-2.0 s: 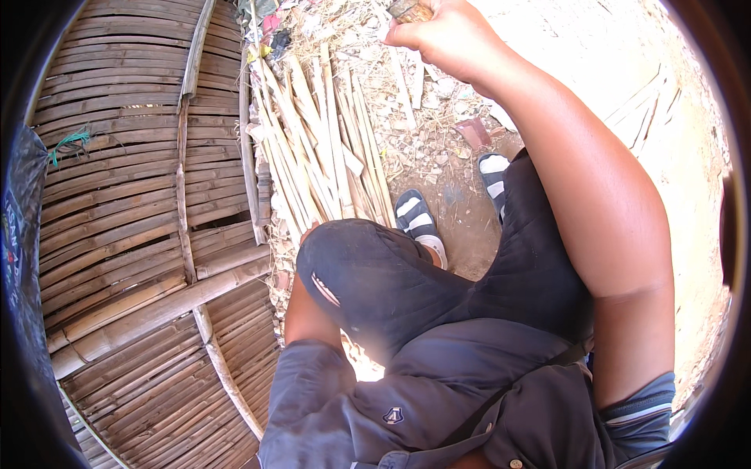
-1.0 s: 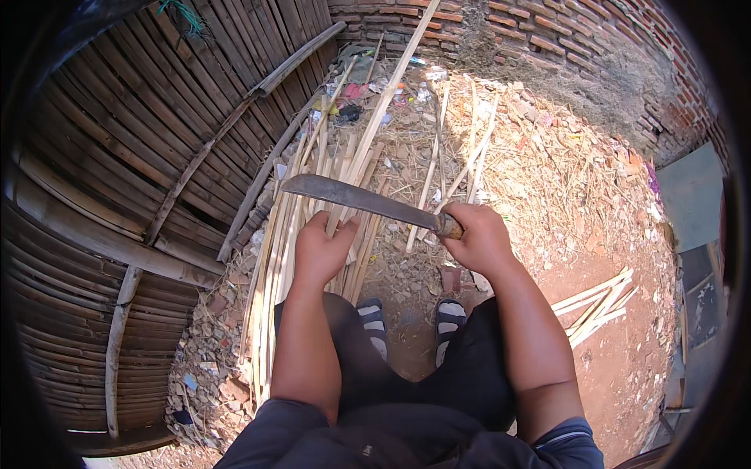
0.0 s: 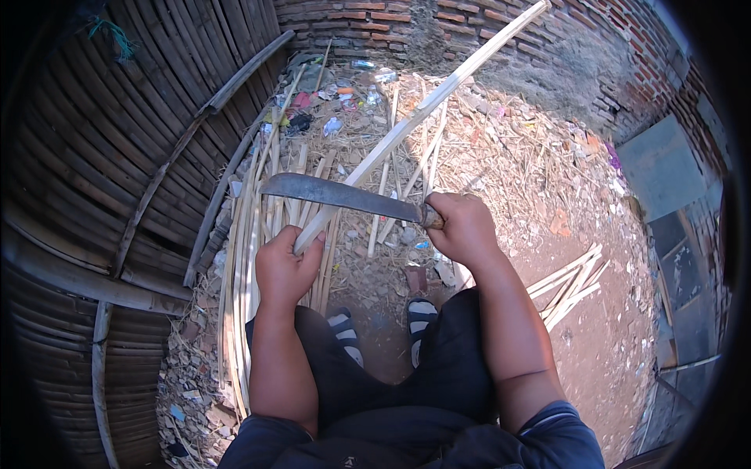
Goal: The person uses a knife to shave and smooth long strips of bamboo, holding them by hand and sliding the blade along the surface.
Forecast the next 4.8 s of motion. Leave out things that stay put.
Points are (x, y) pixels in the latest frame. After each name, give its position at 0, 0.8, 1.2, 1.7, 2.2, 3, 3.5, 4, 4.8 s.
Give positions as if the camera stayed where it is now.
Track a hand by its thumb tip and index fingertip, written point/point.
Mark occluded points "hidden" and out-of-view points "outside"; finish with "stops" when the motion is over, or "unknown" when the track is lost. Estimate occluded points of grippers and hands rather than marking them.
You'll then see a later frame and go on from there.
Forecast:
machete with wooden handle: (354, 198) (438, 118) (356, 201) (348, 212) (354, 199) (390, 161) (408, 152) (358, 193) (402, 158)
long bamboo strip: (414, 120) (404, 153) (353, 232) (340, 236) (344, 240) (348, 242) stops
left hand: (319, 236)/(305, 243) (298, 269)/(277, 276) (268, 384)/(258, 393) (267, 398)/(269, 408) (266, 408)/(268, 424) (270, 405)/(270, 416) stops
right hand: (433, 221)/(431, 205) (458, 186)/(467, 182) (425, 234)/(420, 218) (422, 239)/(416, 223) (424, 236)/(419, 219) (438, 213)/(441, 201) (439, 213)/(442, 205) (424, 223)/(425, 209) (445, 207)/(454, 199)

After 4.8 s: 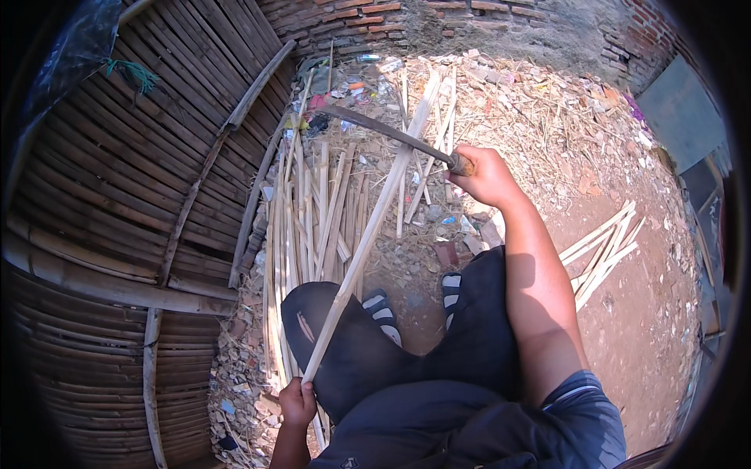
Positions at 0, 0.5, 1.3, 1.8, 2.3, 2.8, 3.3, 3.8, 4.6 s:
machete with wooden handle: (399, 136) (402, 154) (516, 90) (398, 110) (432, 73) (352, 190) (354, 175) (419, 73) (435, 89)
long bamboo strip: (374, 223) (383, 216) (418, 222) (385, 236) (363, 230) (350, 198) (339, 205) (341, 189) (324, 210)
left hand: (309, 381)/(306, 391) (309, 376)/(309, 385) (309, 375)/(308, 382) (309, 379)/(306, 388) (317, 396)/(316, 398) (323, 367)/(324, 380) (322, 361)/(324, 370) (304, 369)/(302, 377) (273, 374)/(264, 378)
right hand: (448, 175)/(456, 166) (471, 138)/(474, 131) (533, 144)/(539, 138) (410, 184)/(417, 179) (402, 173)/(402, 161) (426, 203)/(425, 183) (422, 200)/(422, 182) (443, 146)/(452, 130) (454, 137)/(452, 147)

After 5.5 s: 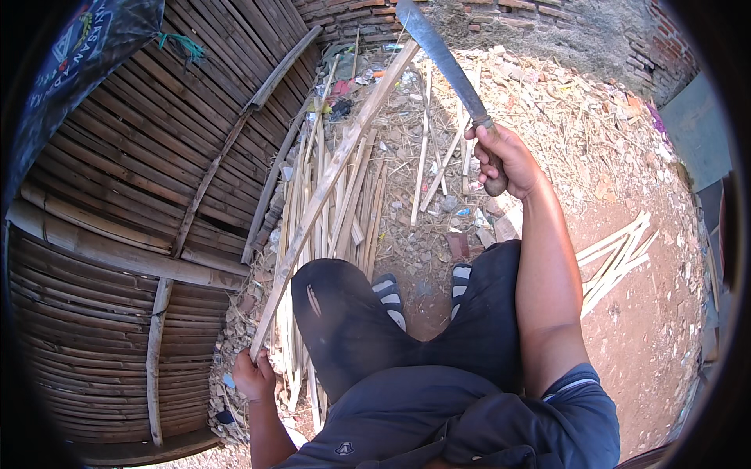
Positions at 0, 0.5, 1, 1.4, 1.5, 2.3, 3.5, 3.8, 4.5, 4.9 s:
machete with wooden handle: (458, 80) (396, 127) (372, 159) (367, 169) (356, 180) (383, 129) (362, 171) (375, 151) (363, 124) (342, 167)
long bamboo strip: (325, 188) (328, 176) (336, 171) (341, 183) (338, 181) (353, 175) (345, 174) (348, 173) (330, 173) (319, 186)
left hand: (261, 350)/(253, 351) (261, 345)/(253, 348) (270, 340)/(265, 344) (306, 329)/(292, 338) (309, 322)/(297, 331) (318, 312)/(306, 319) (330, 299)/(315, 308) (332, 298)/(316, 307) (328, 295)/(315, 305) (312, 308)/(305, 320)
right hand: (478, 127)/(469, 137) (445, 172)/(444, 178) (430, 196)/(432, 196) (424, 204)/(425, 203) (417, 210)/(421, 209) (431, 176)/(430, 180) (413, 207)/(420, 202) (424, 192)/(427, 189) (415, 195)/(414, 181) (414, 198)/(417, 178)

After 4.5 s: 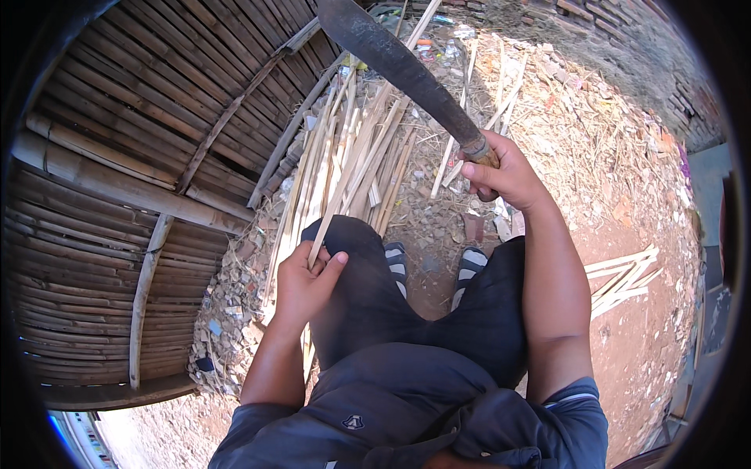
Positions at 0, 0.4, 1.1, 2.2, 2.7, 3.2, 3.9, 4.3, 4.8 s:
machete with wooden handle: (417, 82) (385, 122) (400, 114) (422, 99) (365, 173) (397, 120) (374, 166) (405, 84) (396, 86)
long bamboo strip: (367, 127) (353, 138) (364, 143) (360, 146) (347, 147) (358, 146) (361, 142) (375, 137) (407, 137)
left hand: (342, 256)/(326, 264) (322, 266)/(311, 278) (294, 306)/(295, 319) (279, 307)/(275, 314) (291, 295)/(289, 306) (307, 287)/(298, 293) (331, 281)/(315, 285) (332, 269)/(321, 276) (332, 262)/(329, 268)
right hand: (459, 168)/(457, 153) (455, 170)/(462, 151) (467, 152)/(476, 130) (467, 159)/(470, 118) (426, 212)/(416, 162) (446, 175)/(444, 136) (429, 202)/(421, 156) (412, 167)/(422, 151) (397, 182)/(409, 161)

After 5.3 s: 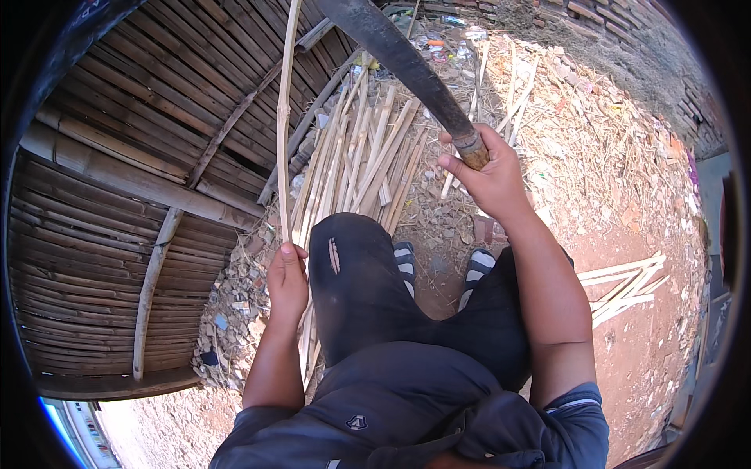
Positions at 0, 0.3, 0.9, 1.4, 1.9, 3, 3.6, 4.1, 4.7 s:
machete with wooden handle: (413, 70) (382, 120) (362, 190) (358, 216) (358, 208) (395, 182) (384, 221) (400, 216) (409, 111)
long bamboo strip: (283, 115) (331, 123) (367, 153) (371, 148) (390, 147) (413, 202) (437, 208) (431, 202) (426, 203)
left hand: (285, 244)/(305, 258) (300, 265)/(317, 282) (310, 299)/(325, 320) (314, 284)/(316, 294) (315, 286)/(314, 295) (314, 335)/(316, 353) (313, 336)/(318, 356) (315, 339)/(315, 351) (317, 343)/(316, 354)
right hand: (440, 162)/(453, 136) (442, 176)/(455, 146) (443, 194)/(443, 176) (434, 210)/(433, 195) (435, 205)/(436, 190) (466, 195)/(463, 178) (462, 220)/(459, 205) (478, 214)/(472, 197) (472, 136)/(480, 128)

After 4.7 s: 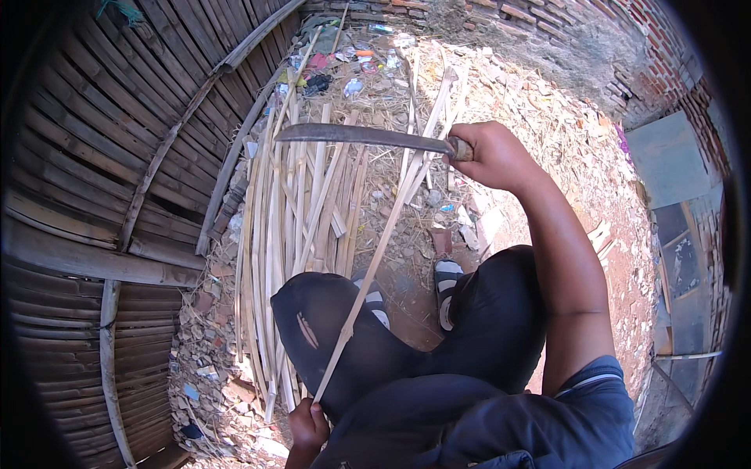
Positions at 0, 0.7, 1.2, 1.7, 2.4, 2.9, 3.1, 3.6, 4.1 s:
machete with wooden handle: (378, 137) (440, 96) (437, 103) (420, 108) (391, 154) (419, 107) (401, 174) (411, 128) (446, 101)
long bamboo strip: (388, 229) (356, 212) (355, 213) (357, 214) (359, 210) (360, 211) (360, 210) (359, 213) (349, 252)
left hand: (317, 402)/(317, 411) (310, 397)/(308, 409) (306, 392)/(309, 405) (305, 391)/(310, 406) (305, 391)/(308, 406) (308, 393)/(311, 404) (310, 395)/(311, 402) (306, 394)/(308, 407) (289, 396)/(281, 370)
right hand: (452, 160)/(458, 151) (475, 150)/(478, 142) (466, 153)/(470, 143) (460, 157)/(464, 147) (459, 169)/(461, 158) (474, 152)/(477, 141) (472, 160)/(476, 154) (467, 150)/(471, 143) (463, 153)/(467, 143)

